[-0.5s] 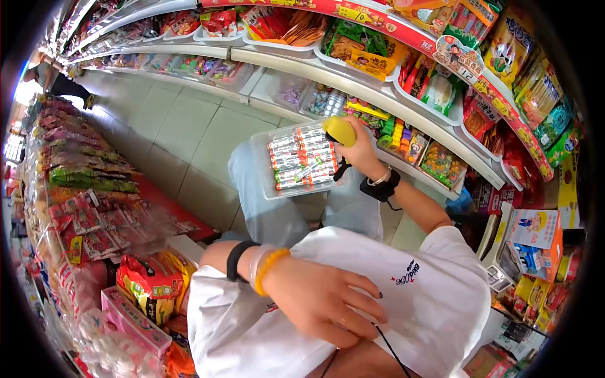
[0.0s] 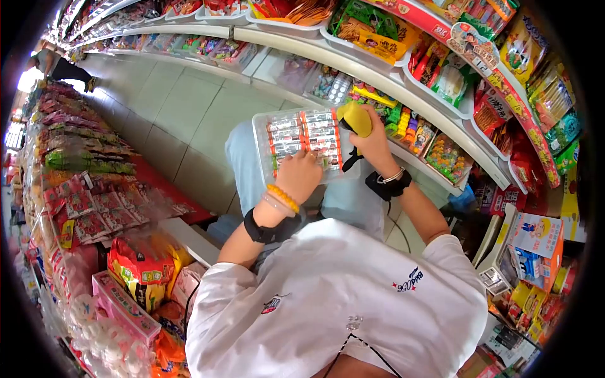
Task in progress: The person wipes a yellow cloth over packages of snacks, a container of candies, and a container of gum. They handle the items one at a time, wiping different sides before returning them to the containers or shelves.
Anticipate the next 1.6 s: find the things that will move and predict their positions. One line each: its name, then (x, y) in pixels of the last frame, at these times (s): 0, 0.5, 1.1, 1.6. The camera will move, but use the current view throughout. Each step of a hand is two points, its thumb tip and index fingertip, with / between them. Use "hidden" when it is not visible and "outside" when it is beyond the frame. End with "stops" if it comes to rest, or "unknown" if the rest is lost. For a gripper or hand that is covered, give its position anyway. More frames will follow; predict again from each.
left hand: (309, 173)/(309, 170) (288, 155)/(291, 152) (290, 149)/(293, 147) (281, 142)/(284, 125)

